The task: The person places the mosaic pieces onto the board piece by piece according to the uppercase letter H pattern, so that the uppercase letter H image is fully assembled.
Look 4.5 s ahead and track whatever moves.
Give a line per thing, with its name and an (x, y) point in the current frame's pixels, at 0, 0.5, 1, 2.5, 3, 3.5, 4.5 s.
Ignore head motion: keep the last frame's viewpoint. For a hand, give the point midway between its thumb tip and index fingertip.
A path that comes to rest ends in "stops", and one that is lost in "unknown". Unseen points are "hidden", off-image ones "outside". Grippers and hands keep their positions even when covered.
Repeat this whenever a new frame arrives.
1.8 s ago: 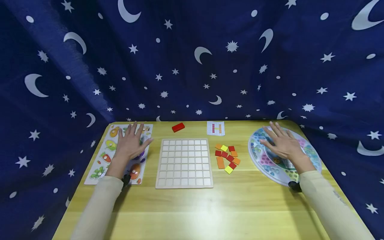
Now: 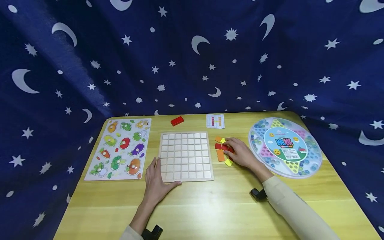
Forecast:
red square mosaic tile: (225, 147) (225, 147) (225, 147) (220, 147) (216, 147) (208, 146) (179, 141)
right hand: (228, 148) (228, 149) (228, 149) (223, 150) (220, 149) (211, 149) (183, 142)

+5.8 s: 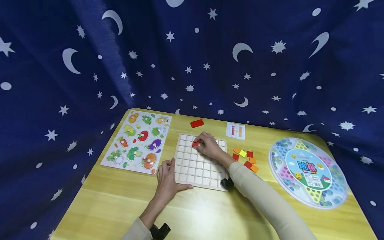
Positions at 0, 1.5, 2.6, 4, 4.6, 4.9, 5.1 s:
right hand: (198, 146) (240, 159) (241, 158) (240, 157) (240, 157) (239, 158) (233, 157)

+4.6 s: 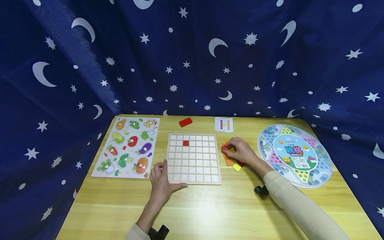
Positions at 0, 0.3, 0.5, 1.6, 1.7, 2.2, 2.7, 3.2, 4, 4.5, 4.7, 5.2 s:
red square mosaic tile: (225, 148) (224, 149) (219, 149) (187, 147) stops
right hand: (230, 151) (229, 151) (223, 151) (190, 149) (190, 149) (189, 150) (189, 151) (189, 151) (199, 149) (233, 153) (239, 154) (241, 156)

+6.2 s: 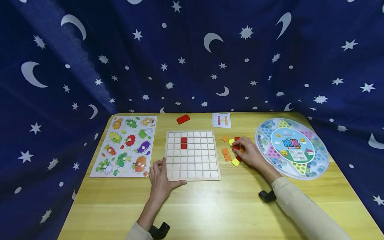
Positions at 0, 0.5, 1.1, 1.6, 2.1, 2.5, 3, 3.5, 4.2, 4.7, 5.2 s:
red square mosaic tile: (236, 148) (236, 148) (235, 148) (223, 148) (198, 150) (185, 151) stops
right hand: (238, 149) (238, 149) (237, 149) (224, 148) (199, 152) (187, 154) stops

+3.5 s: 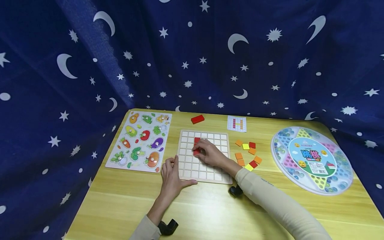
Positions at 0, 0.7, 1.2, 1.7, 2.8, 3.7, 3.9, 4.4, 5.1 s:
right hand: (198, 154) (198, 155) (198, 155) (198, 155) (256, 162) (257, 166) stops

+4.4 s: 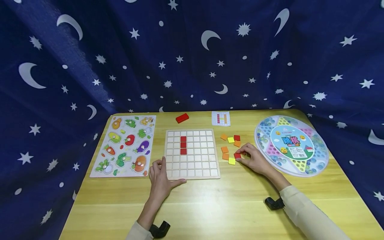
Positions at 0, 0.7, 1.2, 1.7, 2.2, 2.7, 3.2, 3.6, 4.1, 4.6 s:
red square mosaic tile: (238, 156) (238, 156) (233, 154) (216, 151) (194, 154) (184, 157) stops
right hand: (242, 158) (242, 158) (237, 156) (220, 153) (197, 157) (188, 159) (186, 160) (187, 161) (186, 161) (196, 154)

